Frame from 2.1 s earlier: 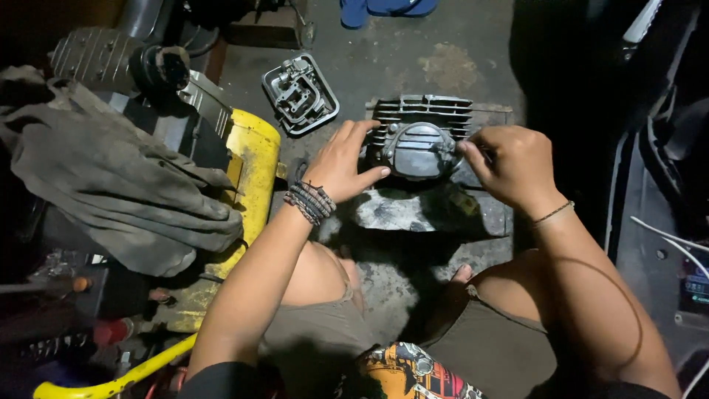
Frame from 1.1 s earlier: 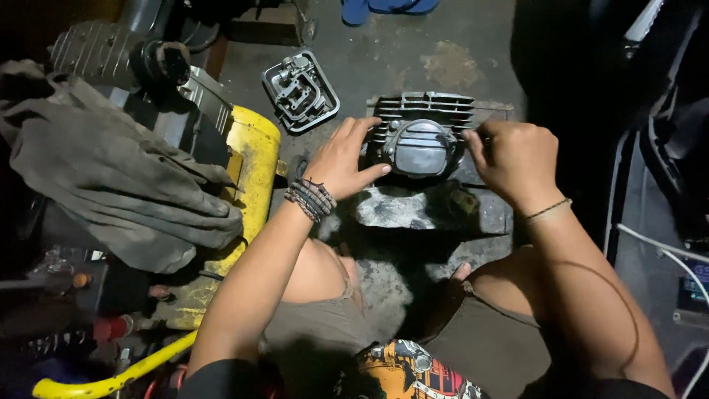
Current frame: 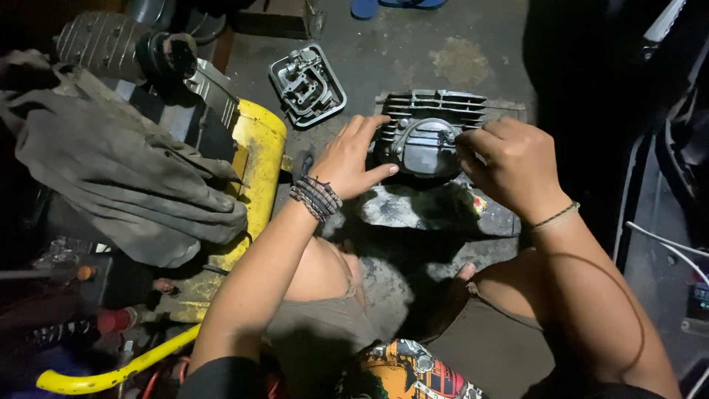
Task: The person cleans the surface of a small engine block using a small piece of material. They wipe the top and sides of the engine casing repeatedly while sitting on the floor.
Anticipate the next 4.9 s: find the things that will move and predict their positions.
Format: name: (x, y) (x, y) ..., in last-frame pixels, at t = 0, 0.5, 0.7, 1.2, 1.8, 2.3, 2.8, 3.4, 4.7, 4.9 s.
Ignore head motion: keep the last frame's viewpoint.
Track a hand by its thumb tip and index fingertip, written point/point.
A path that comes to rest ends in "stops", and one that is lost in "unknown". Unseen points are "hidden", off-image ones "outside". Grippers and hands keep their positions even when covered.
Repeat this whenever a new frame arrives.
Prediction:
small thin cleaning brush: (451, 141) (452, 139) (451, 136) (445, 140) (437, 134) (445, 141) (453, 144) (444, 143) (464, 141) (461, 141)
left hand: (391, 167)/(385, 117) (390, 166)/(385, 118) (391, 164)/(385, 117) (391, 167)/(386, 117) (391, 168)/(386, 118) (408, 181)/(402, 87) stops
right hand: (464, 157)/(464, 147) (469, 148)/(463, 143) (463, 152)/(466, 141) (462, 146)/(459, 140) (446, 141)/(449, 138) (451, 147)/(456, 144) (469, 146)/(470, 147) (457, 151)/(462, 150) (479, 145)/(477, 145) (480, 142)/(474, 146)

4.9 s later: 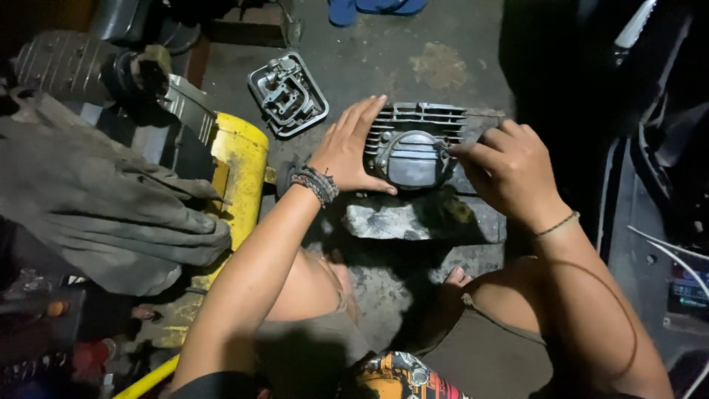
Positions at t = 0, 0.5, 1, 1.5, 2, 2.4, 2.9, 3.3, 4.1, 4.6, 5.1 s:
small thin cleaning brush: (445, 150) (438, 157) (441, 154) (437, 155) (409, 160) (404, 158) (407, 157) (414, 159) (446, 157) (427, 152) (417, 152)
right hand: (464, 150)/(458, 154) (456, 161)/(451, 160) (459, 158)/(459, 159) (456, 161)/(452, 158) (425, 166)/(424, 161) (419, 165)/(419, 161) (422, 159)/(425, 160) (428, 164)/(430, 163) (459, 170)/(466, 165) (441, 158)/(447, 158) (436, 161)/(434, 157)

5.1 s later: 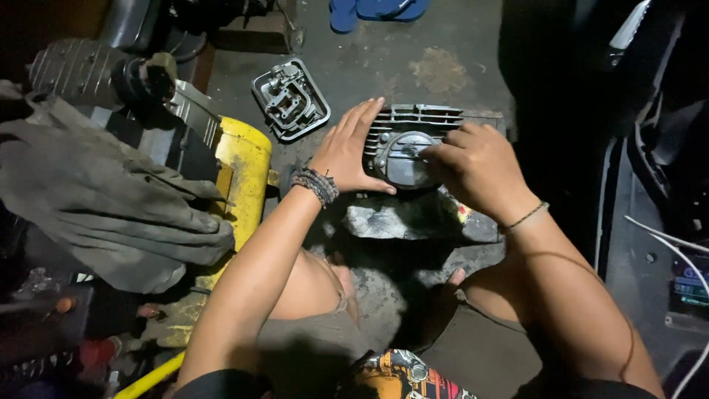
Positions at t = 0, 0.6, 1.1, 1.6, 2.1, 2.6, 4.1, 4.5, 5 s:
small thin cleaning brush: (417, 153) (431, 155) (433, 157) (440, 154) (443, 150) (433, 149) (420, 149) (412, 148) (410, 151)
right hand: (435, 161)/(433, 157) (450, 169)/(454, 164) (451, 171)/(454, 162) (456, 159)/(457, 160) (457, 155)/(460, 158) (449, 155)/(446, 157) (435, 151)/(437, 151) (426, 152)/(424, 149) (424, 155)/(424, 153)

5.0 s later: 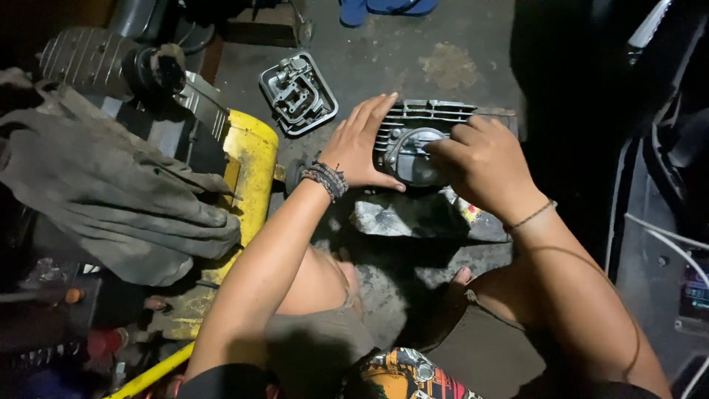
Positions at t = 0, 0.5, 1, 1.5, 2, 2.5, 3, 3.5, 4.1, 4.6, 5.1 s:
small thin cleaning brush: (422, 149) (422, 149) (422, 146) (427, 145) (435, 147) (442, 148) (451, 149) (455, 151) (462, 152) (457, 154) (427, 157)
right hand: (436, 153)/(436, 151) (440, 153)/(436, 150) (436, 153)/(434, 149) (444, 153)/(439, 148) (457, 167)/(445, 150) (465, 166)/(456, 150) (472, 163)/(469, 151) (473, 161)/(470, 161) (478, 157)/(482, 163) (470, 156)/(476, 166) (443, 157)/(447, 159)

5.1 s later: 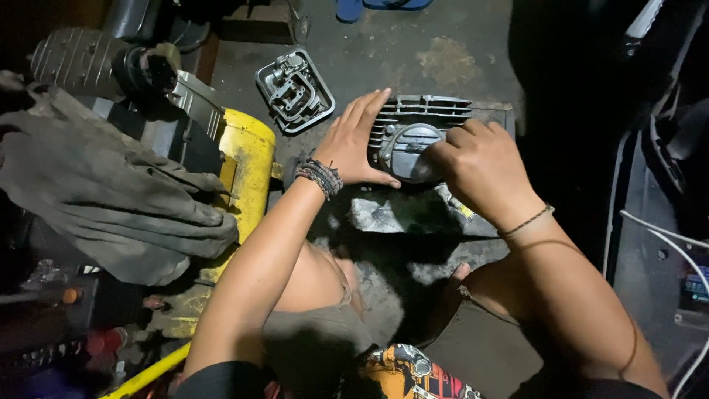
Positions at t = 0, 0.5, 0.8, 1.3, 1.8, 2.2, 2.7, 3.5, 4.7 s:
small thin cleaning brush: (422, 153) (418, 152) (410, 155) (409, 153) (412, 150) (428, 149) (415, 147) (438, 147) (433, 147)
right hand: (438, 152)/(442, 154) (434, 153)/(435, 150) (426, 157)/(431, 157) (421, 157)/(428, 156) (424, 156)/(431, 153) (442, 153)/(440, 149) (431, 153)/(428, 148) (451, 152)/(455, 149) (444, 158)/(452, 152)

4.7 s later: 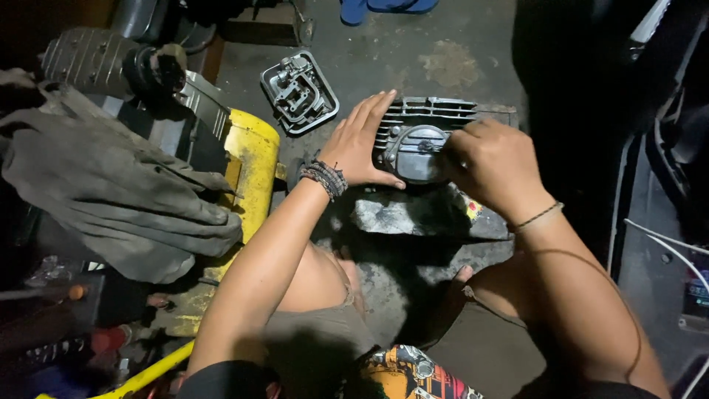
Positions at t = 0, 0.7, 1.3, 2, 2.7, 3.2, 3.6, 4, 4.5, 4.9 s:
small thin cleaning brush: (436, 149) (465, 154) (447, 159) (443, 148) (445, 151) (429, 151) hidden hidden hidden hidden
right hand: (447, 159)/(455, 154) (471, 164)/(484, 157) (457, 171)/(466, 158) (460, 156)/(463, 152) (456, 154)/(462, 151) (443, 158)/(450, 157) (434, 158)/(438, 157) (439, 164)/(444, 161) (427, 163)/(432, 157) (435, 161)/(449, 151)

